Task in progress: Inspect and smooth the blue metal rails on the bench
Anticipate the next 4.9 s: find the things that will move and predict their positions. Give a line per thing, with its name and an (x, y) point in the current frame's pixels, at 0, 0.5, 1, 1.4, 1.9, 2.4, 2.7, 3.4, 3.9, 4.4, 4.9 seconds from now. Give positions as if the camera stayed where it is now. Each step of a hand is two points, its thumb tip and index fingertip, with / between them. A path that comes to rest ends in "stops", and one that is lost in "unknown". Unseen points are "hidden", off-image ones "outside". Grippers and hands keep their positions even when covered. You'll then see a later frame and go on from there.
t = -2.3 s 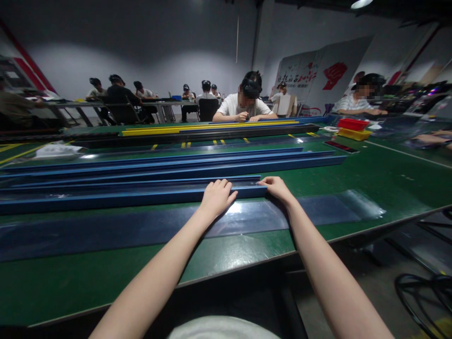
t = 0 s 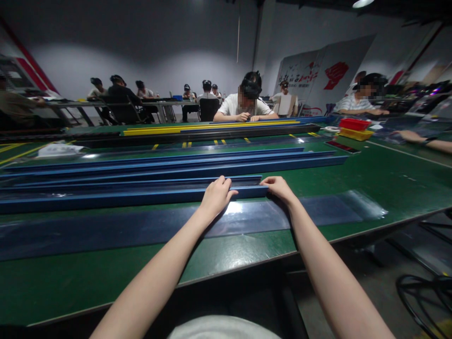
left hand: (236, 192)/(230, 191) (236, 192)/(230, 190) (236, 192)/(230, 190) (237, 193)/(230, 190) (229, 193)/(224, 190) (222, 193)/(216, 192) (222, 193)/(215, 193) (223, 193)/(219, 194) (222, 192)/(224, 188) (222, 192)/(223, 187) (222, 192)/(221, 192)
right hand: (261, 185)/(261, 187) (261, 184)/(260, 187) (262, 177)/(265, 182) (255, 180)/(262, 189) (254, 181)/(261, 190) (254, 182)/(261, 189) (254, 181)/(260, 189) (261, 175)/(263, 186) (269, 177)/(265, 184) (267, 180)/(263, 184) (266, 180)/(262, 185)

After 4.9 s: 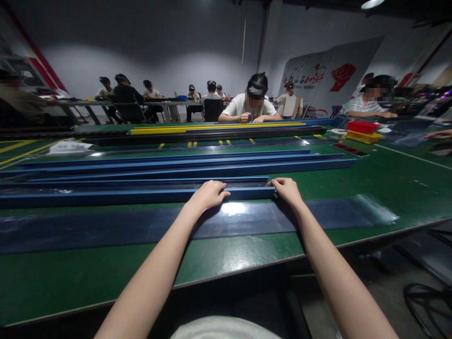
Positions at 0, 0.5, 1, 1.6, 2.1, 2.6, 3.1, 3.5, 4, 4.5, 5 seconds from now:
long blue metal channel rail: (138, 193) (138, 192) (131, 192) (128, 193) (130, 193) (131, 192) (139, 192) (144, 193) stops
left hand: (229, 193)/(227, 192) (229, 193)/(226, 193) (223, 195)/(220, 192) (221, 196)/(212, 193) (224, 192)/(210, 191) (222, 195)/(210, 191) (228, 195)/(224, 187) (227, 196)/(226, 191) (227, 196)/(225, 191) (227, 195)/(223, 191) (227, 195)/(223, 188)
right hand: (273, 182)/(268, 186) (274, 179)/(270, 185) (255, 183)/(259, 190) (234, 180)/(239, 187) (229, 182)/(234, 188) (232, 179)/(236, 187) (252, 175)/(254, 183) (259, 174)/(260, 182) stops

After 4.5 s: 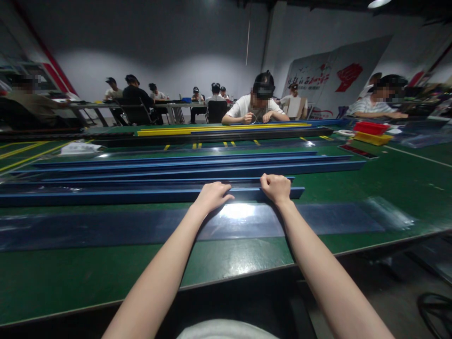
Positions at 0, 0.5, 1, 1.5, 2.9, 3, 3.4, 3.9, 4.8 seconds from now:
right hand: (264, 176)/(265, 184) (264, 175)/(264, 184) (264, 175)/(264, 184) (261, 176)/(262, 185) (243, 192)/(247, 194) (243, 192)/(246, 194) (252, 191)/(256, 194) (254, 191)/(257, 192) (244, 192)/(247, 190)

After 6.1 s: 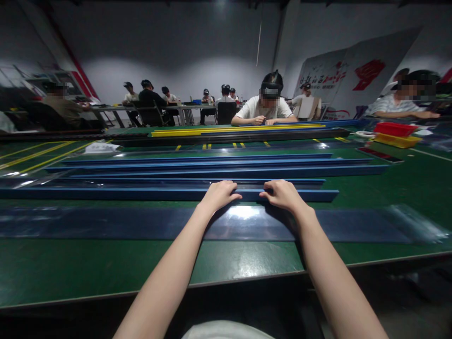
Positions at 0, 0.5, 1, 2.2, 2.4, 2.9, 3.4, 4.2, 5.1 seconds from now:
right hand: (262, 193)/(266, 195) (267, 193)/(271, 195) (264, 194)/(270, 195) (261, 193)/(267, 196) (260, 193)/(267, 196) (260, 193)/(267, 195) (260, 193)/(266, 195) (257, 196)/(258, 191) (256, 197)/(256, 192)

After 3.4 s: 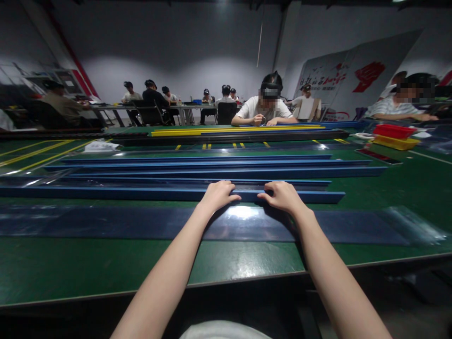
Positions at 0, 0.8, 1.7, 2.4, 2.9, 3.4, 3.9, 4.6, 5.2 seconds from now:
right hand: (260, 194)/(266, 196) (256, 196)/(257, 192) stops

